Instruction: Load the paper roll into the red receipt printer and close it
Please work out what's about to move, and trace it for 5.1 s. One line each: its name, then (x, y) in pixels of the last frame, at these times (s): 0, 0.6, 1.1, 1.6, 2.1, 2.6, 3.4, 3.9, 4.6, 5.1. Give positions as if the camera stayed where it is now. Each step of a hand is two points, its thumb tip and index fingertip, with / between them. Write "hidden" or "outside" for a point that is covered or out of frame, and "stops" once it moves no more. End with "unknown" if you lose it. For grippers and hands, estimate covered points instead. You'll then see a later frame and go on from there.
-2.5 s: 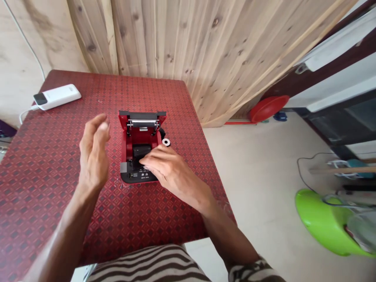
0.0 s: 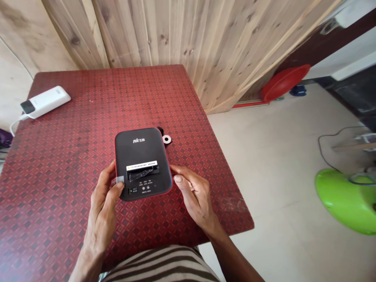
red receipt printer with black lid: (143, 163) (143, 163) (140, 158) (143, 159) (144, 157) (142, 156) (137, 154) (140, 157) stops
dark paper roll with white ends: hidden hidden (138, 155) (131, 156) (139, 161) (143, 157) (173, 175) stops
dark paper roll with white ends: (166, 140) (166, 140) (166, 140) (166, 140) (166, 140) (166, 140) (166, 140) (180, 140) (143, 168) (135, 160)
left hand: (119, 180)/(119, 163) (121, 178)/(122, 161) (120, 179)/(119, 161) (121, 180)/(118, 160) (122, 181)/(119, 160) (121, 181)/(118, 160) (118, 180)/(117, 159) (120, 179)/(117, 160) (110, 190)/(114, 170) (140, 191)/(138, 194)
right hand: (176, 176)/(166, 169) (188, 167)/(175, 165) (149, 155)/(139, 154) (140, 156)/(128, 148) (138, 154)/(136, 154) (144, 156)/(136, 151) (182, 165)/(177, 155) (172, 150)/(173, 140) (135, 204)/(142, 171) (143, 162)/(138, 159)

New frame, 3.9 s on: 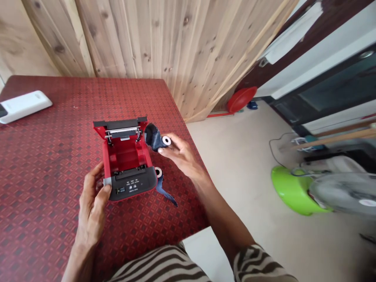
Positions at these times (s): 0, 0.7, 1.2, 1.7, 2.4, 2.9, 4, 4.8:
dark paper roll with white ends: (163, 143) (131, 165) (123, 162) (125, 158) (126, 161) (126, 160) hidden (129, 160)
left hand: (107, 181)/(104, 164) (100, 188)/(103, 171) (128, 190)/(127, 192) (124, 183)/(125, 179) (90, 167)/(91, 165) (105, 129)/(105, 122) (108, 179)/(103, 162) (107, 178)/(104, 160)
right hand: (156, 151)/(157, 143) (126, 194)/(130, 168) (130, 164)/(126, 161) (126, 156)/(126, 160) (127, 171)/(123, 174) (133, 180)/(126, 181) (162, 170)/(153, 162) (153, 159)/(143, 158)

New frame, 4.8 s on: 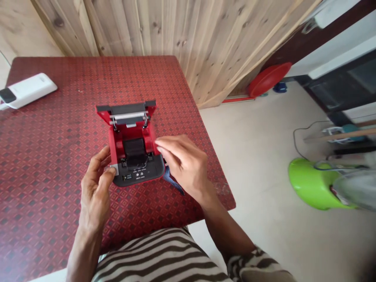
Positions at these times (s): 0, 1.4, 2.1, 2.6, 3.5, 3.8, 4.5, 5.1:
dark paper roll with white ends: (165, 163) (165, 163) (172, 149) (133, 146) (132, 149) (134, 152) hidden hidden
dark paper roll with white ends: (134, 147) (160, 133) stops
left hand: (113, 164)/(110, 146) (111, 164)/(109, 146) (112, 165)/(110, 148) (112, 166)/(111, 149) (78, 95)/(90, 99) (110, 122)/(109, 117) (123, 149)/(117, 139) (116, 165)/(111, 148)
right hand: (160, 146)/(150, 145) (152, 137)/(155, 130) (164, 156)/(158, 142) (131, 145)/(129, 148) (139, 165)/(136, 171) (145, 167)/(139, 172) (142, 170)/(139, 171) (167, 164)/(162, 158)

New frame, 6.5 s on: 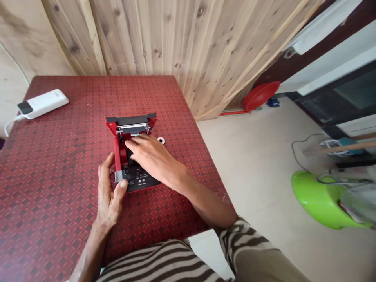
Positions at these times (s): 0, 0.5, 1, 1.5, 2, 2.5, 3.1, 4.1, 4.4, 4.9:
dark paper roll with white ends: (135, 154) (139, 158) (166, 167) stops
dark paper roll with white ends: (161, 142) (161, 142) (161, 142) (161, 142) (162, 147) (135, 154) (134, 153) hidden hidden hidden
left hand: (124, 177)/(115, 152) (125, 177)/(115, 153) (125, 176)/(115, 152) (125, 176)/(115, 152) (125, 176)/(115, 153) (126, 177)/(116, 154) (81, 132)/(94, 124) (124, 153)/(119, 141) (124, 155)/(119, 141) (116, 166)/(115, 151)
right hand: (130, 151)/(126, 151) (133, 162)/(130, 156) (164, 170)/(163, 164) (169, 151)/(167, 140) (160, 157)/(153, 144) (136, 150)/(134, 156) (138, 178)/(136, 175) (152, 178)/(143, 184) (148, 178)/(146, 161) (175, 164)/(170, 156)

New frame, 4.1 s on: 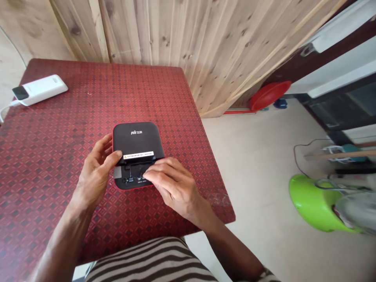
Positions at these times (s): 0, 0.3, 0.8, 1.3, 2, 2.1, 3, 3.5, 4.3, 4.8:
dark paper roll with white ends: (167, 164) (167, 164) (167, 164) (167, 164) (167, 164) (167, 164) (167, 164) (167, 164) (182, 159) (135, 147)
dark paper roll with white ends: hidden hidden hidden hidden (138, 151) (138, 151) (143, 149) (161, 140) stops
left hand: (123, 148)/(119, 135) (124, 150)/(118, 134) (115, 161)/(115, 145) (117, 168)/(113, 148) (117, 166)/(113, 150) (117, 168)/(113, 152) (116, 171)/(115, 151) (114, 171)/(113, 151) (116, 170)/(114, 150) (117, 171)/(116, 151)
right hand: (153, 176)/(143, 182) (148, 176)/(147, 158) (177, 162)/(173, 154) (174, 156)/(172, 153) (177, 155)/(173, 153) (176, 152)/(171, 149) (137, 152)/(134, 148) (155, 143)/(158, 138) (175, 164)/(176, 151) (134, 145)/(130, 147)

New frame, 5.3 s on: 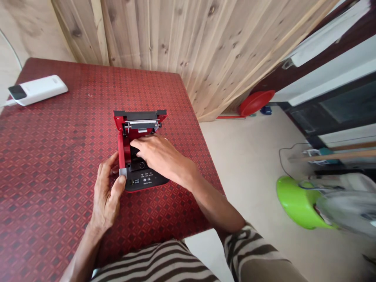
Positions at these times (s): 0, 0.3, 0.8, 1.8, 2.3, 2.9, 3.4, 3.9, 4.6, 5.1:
dark paper roll with white ends: (138, 150) (141, 151) (143, 161) hidden hidden (145, 151) (139, 150) (139, 150) (167, 167) (168, 168)
left hand: (122, 174)/(118, 154) (100, 143)/(106, 132) (122, 135)/(119, 124) (121, 165)/(117, 146) (124, 169)/(120, 149) (121, 170)/(116, 151) stops
right hand: (140, 149)/(132, 152) (140, 173)/(136, 173) (153, 173)/(143, 174) (170, 170)/(167, 159) (173, 169)/(166, 165) (162, 155)/(153, 151) (137, 148)/(132, 150) (139, 148)/(132, 145) (168, 175)/(166, 162) (159, 145)/(158, 140)

